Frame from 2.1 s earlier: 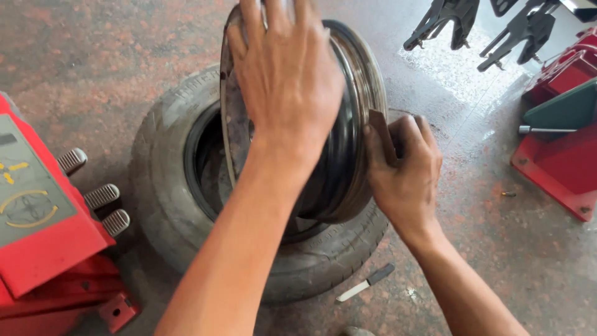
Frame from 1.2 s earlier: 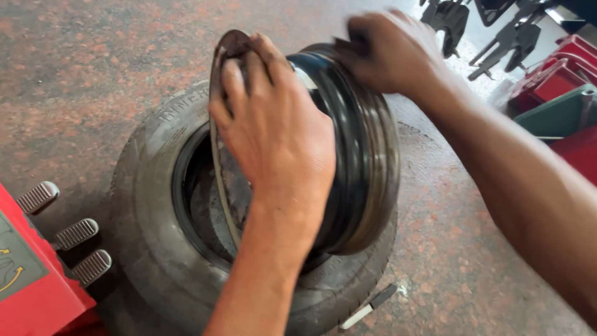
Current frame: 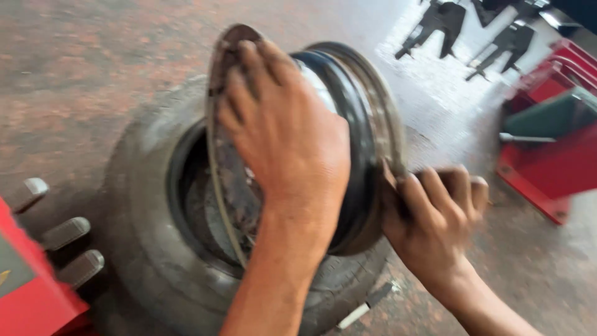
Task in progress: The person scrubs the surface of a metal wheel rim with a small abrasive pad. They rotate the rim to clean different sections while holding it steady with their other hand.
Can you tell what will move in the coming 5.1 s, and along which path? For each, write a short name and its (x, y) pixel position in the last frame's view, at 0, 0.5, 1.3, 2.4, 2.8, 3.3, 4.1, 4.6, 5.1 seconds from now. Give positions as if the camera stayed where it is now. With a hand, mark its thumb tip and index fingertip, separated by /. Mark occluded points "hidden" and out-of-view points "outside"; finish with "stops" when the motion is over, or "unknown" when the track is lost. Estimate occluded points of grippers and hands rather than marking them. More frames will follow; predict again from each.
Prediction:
black and silver metal wheel rim: (306, 147) (311, 156) (306, 155) (320, 167) (320, 163) (322, 160) (323, 162) (323, 160) (321, 157)
brown abrasive pad: (393, 185) (397, 122) (391, 172) (388, 156) (407, 178) (400, 169) (348, 71) (355, 67) (373, 111)
right hand: (381, 171)/(398, 172) (373, 114)/(390, 111) (378, 145)/(393, 146) (389, 166)/(383, 139) (406, 183)/(406, 173) (399, 166)/(394, 164) (358, 78)/(357, 74) (359, 74)/(362, 82) (377, 101)/(378, 113)

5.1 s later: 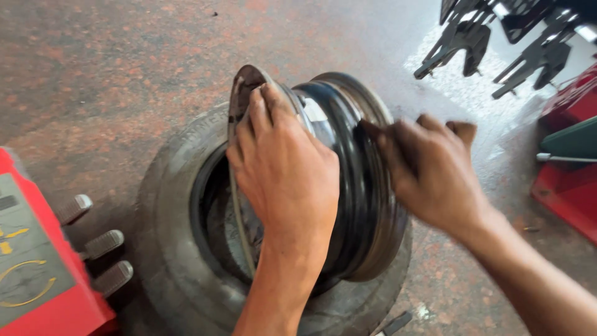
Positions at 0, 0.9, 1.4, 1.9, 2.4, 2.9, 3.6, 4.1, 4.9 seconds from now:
black and silver metal wheel rim: (319, 179) (320, 191) (334, 168) (332, 190) (331, 188) (331, 183) (334, 183) (331, 183) (328, 179)
brown abrasive pad: (375, 133) (383, 151) (414, 98) (397, 197) (385, 129) (344, 82) (368, 99) (366, 110) (383, 129)
left hand: (299, 117)/(266, 80) (295, 129)/(261, 90) (313, 213)/(290, 206) (300, 134)/(270, 127) (299, 137)/(267, 115) (302, 135)/(269, 110) (303, 133)/(269, 103) (303, 136)/(269, 107) (301, 139)/(268, 107)
right hand: (377, 124)/(382, 134) (374, 151)/(377, 149) (410, 102)/(403, 95) (398, 202)/(390, 180) (380, 139)/(379, 140) (361, 104)/(366, 100) (378, 131)/(369, 115) (371, 128)/(364, 109) (384, 134)/(364, 124)

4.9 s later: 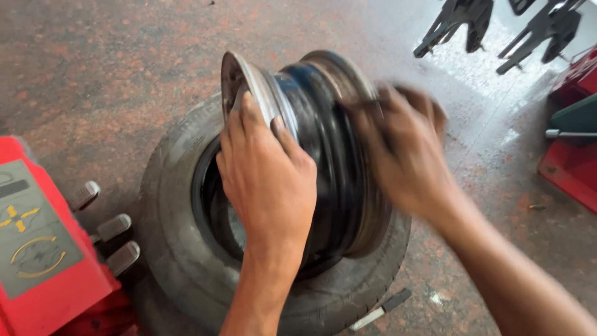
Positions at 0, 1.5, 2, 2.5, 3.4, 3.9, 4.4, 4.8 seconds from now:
black and silver metal wheel rim: (308, 159) (316, 163) (314, 164) (326, 164) (315, 157) (303, 164) (300, 160) (294, 162)
brown abrasive pad: (362, 108) (357, 91) (351, 84) (423, 219) (356, 80) (358, 147) (367, 183) (394, 143)
left hand: (279, 121)/(246, 92) (286, 125)/(254, 95) (285, 127)/(253, 98) (309, 215)/(276, 187) (285, 103)/(244, 70) (270, 95)/(232, 71) (271, 96)/(235, 73) (266, 90)/(232, 67)
right hand: (361, 113)/(344, 104) (369, 136)/(361, 113) (362, 123)/(354, 100) (410, 237)/(414, 206) (362, 103)/(352, 80) (362, 156)/(357, 126) (369, 199)/(364, 169) (378, 141)/(395, 139)

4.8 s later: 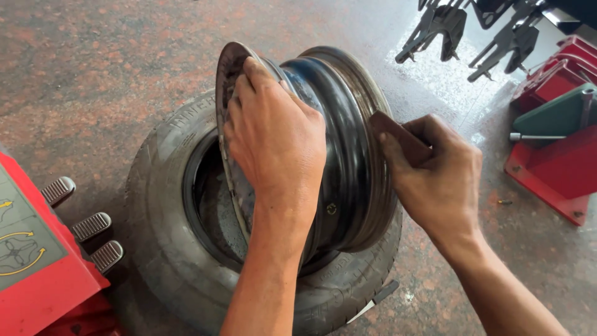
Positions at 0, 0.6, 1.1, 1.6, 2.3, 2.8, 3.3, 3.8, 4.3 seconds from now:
black and silver metal wheel rim: (306, 157) (301, 151) (302, 150) (297, 148) (307, 155) (305, 154) (313, 159) (324, 147) (320, 158)
brown abrasive pad: (401, 140) (366, 86) (356, 69) (391, 131) (338, 51) (365, 80) (377, 120) (379, 44) (424, 162)
left hand: (282, 84)/(246, 61) (285, 84)/(249, 58) (289, 88)/(252, 60) (287, 85)/(250, 56) (288, 89)/(252, 62) (286, 91)/(250, 64) (284, 94)/(252, 65) (295, 140)/(255, 98) (299, 190)/(263, 181)
right hand: (386, 138)/(400, 136) (357, 88)/(380, 88) (351, 75)/(373, 76) (369, 109)/(396, 115) (338, 60)/(356, 58) (359, 91)/(373, 94) (369, 120)/(371, 114) (373, 59)/(371, 48) (423, 168)/(418, 141)

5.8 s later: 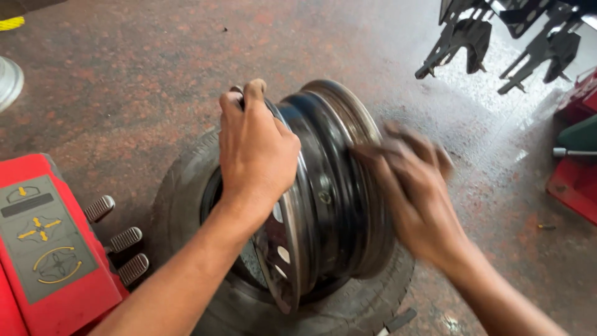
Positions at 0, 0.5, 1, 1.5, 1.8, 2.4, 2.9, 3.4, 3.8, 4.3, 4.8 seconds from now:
brown abrasive pad: (375, 153) (372, 159) (348, 112) (357, 133) (359, 161) (366, 144) (360, 142) (388, 288) (434, 256) (392, 205) (350, 135)
left hand: (272, 117)/(255, 80) (272, 119)/(254, 81) (272, 115)/(253, 80) (269, 117)/(250, 78) (266, 118)/(250, 82) (266, 119)/(252, 80) (270, 121)/(254, 81) (290, 132)/(279, 83) (386, 203)/(363, 153) (332, 185)/(343, 143) (304, 150)/(304, 131)
right hand: (375, 152)/(351, 139) (368, 170)/(353, 149) (350, 133)/(344, 119) (362, 164)/(354, 142) (356, 171)/(352, 149) (367, 151)/(347, 136) (358, 144)/(343, 133) (391, 304)/(386, 278) (445, 273)/(443, 243) (387, 208)/(391, 191) (354, 151)/(359, 144)

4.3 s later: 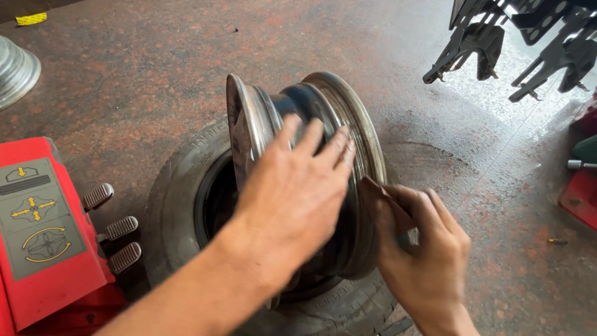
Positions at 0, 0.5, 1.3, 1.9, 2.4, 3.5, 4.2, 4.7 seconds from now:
black and silver metal wheel rim: (308, 185) (302, 185) (298, 186) (290, 182) (286, 180) (292, 185) (296, 190) (307, 185)
brown abrasive pad: (388, 203) (348, 130) (367, 147) (326, 90) (318, 139) (289, 120) (314, 180) (355, 183)
left hand: (327, 181)/(341, 139) (299, 144)/(301, 125) (284, 148)/(281, 105) (281, 148)/(270, 96) (278, 147)/(257, 93) (257, 122)/(239, 90) (258, 126)/(237, 92) (278, 146)/(249, 115)
right hand: (383, 205)/(387, 189) (351, 146)/(357, 140) (355, 153)/(357, 143) (318, 104)/(331, 104) (316, 151)/(310, 126) (297, 142)/(290, 127) (315, 211)/(305, 183) (349, 199)/(359, 166)

